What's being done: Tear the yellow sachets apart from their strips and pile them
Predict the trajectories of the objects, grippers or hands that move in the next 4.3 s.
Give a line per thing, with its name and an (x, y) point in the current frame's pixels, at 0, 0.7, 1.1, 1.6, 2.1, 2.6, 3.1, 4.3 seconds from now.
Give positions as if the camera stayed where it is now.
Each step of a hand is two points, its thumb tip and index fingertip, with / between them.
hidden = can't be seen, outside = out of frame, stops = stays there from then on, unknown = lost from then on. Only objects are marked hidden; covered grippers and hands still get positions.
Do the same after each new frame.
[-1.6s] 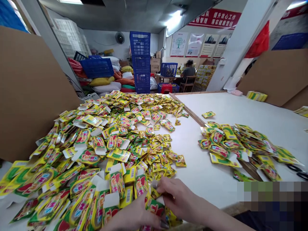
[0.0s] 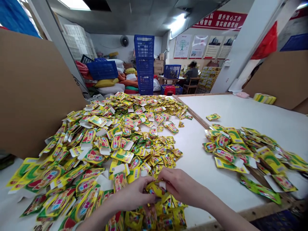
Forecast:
yellow-green printed carton: (134, 175) (134, 174) (156, 172) (150, 190) (159, 201) (165, 221) (227, 143) hidden
short strip of yellow sachets: (154, 189) (185, 176) (174, 179) (168, 193) (168, 184) hidden hidden hidden
left hand: (159, 205)/(163, 186) (134, 187)/(140, 165) (152, 180)/(148, 160) (151, 214)/(164, 188) (174, 230)/(176, 191) outside/(180, 203) (150, 171)/(153, 166) (157, 156)/(156, 151)
right hand: (168, 184)/(160, 181) (184, 177)/(183, 177) (176, 176)/(172, 172) (171, 193)/(168, 187) (179, 190)/(166, 184) (184, 212)/(179, 220) (227, 155)/(221, 147) (171, 162)/(169, 161)

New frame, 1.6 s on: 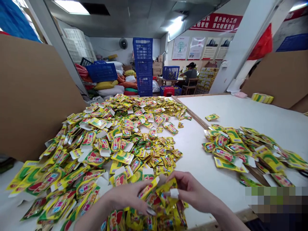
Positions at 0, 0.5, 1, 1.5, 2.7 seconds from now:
yellow-green printed carton: (149, 189) (158, 201) (164, 219) (224, 142) hidden
short strip of yellow sachets: (167, 192) (167, 184) hidden hidden hidden
left hand: (151, 213)/(163, 188) (173, 229)/(175, 191) outside/(180, 202) (150, 172)/(152, 167) (157, 157)/(156, 152)
right hand: (170, 192)/(167, 187) (178, 190)/(165, 183) (183, 211)/(178, 219) (225, 154)/(219, 146) (170, 162)/(168, 162)

